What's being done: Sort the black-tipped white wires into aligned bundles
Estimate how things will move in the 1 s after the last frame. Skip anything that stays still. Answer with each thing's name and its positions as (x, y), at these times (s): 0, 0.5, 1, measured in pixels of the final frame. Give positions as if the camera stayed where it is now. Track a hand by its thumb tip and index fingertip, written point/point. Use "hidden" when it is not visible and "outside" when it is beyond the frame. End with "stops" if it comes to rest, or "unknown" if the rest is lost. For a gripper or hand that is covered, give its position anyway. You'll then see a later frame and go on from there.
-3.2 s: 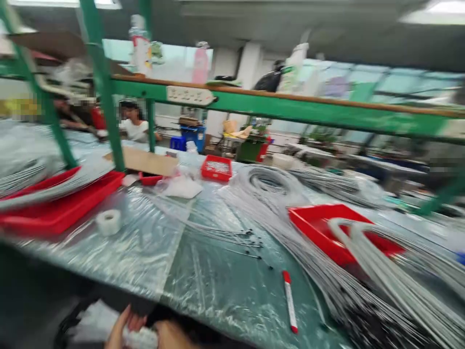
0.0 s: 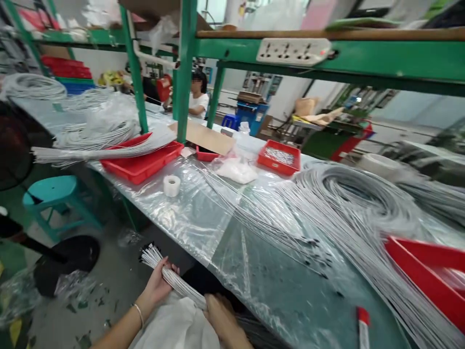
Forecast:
left hand: (171, 256)/(168, 264) (168, 275)/(170, 279) (187, 295)/(188, 284)

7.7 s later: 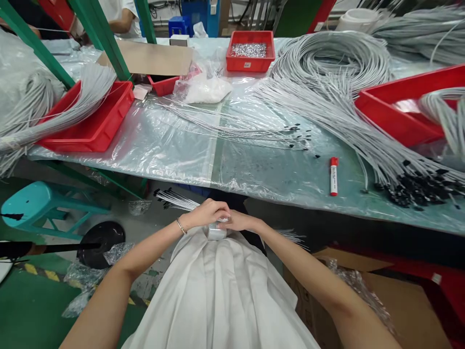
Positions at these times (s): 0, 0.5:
bundle of black-tipped white wires: (203, 210) (215, 231)
left hand: (226, 213)/(229, 216) (230, 219)/(218, 222)
right hand: (217, 226)/(217, 222) (220, 240)/(228, 242)

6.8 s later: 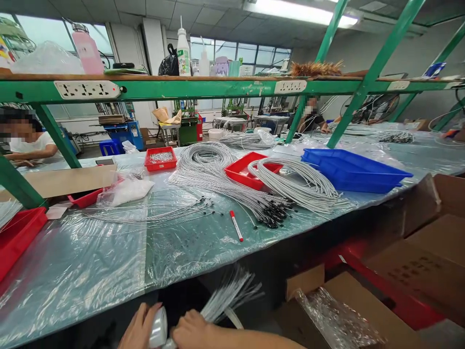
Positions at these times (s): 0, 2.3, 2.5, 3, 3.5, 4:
bundle of black-tipped white wires: (207, 312) hidden (218, 273) (281, 275) (250, 258) (183, 297)
roll of clear wrapping tape: (158, 328) outside outside (46, 267) (13, 297) (13, 297)
left hand: (156, 328)/(162, 301) outside unknown

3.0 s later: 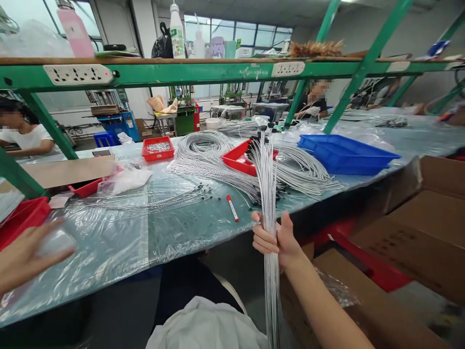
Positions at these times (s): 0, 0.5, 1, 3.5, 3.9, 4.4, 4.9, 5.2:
bundle of black-tipped white wires: (270, 242) (244, 231) (184, 267) hidden (290, 163) (279, 157) (281, 124) (250, 147)
roll of clear wrapping tape: (58, 244) (32, 268) (32, 268) hidden hidden hidden hidden hidden
right hand: (283, 212)/(258, 222) (228, 237)/(232, 237) (206, 283)/(203, 284) unknown

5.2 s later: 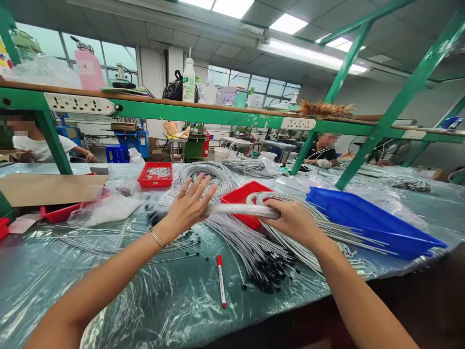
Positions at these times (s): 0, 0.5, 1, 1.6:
bundle of black-tipped white wires: (251, 210) (249, 207) (257, 278) (246, 343)
left hand: (204, 217)/(213, 202) (208, 237)/(206, 232) (201, 267)/(202, 262) (252, 309)/(250, 321)
right hand: (261, 213)/(262, 210) (291, 251)/(305, 262) (335, 314)/(341, 322) outside

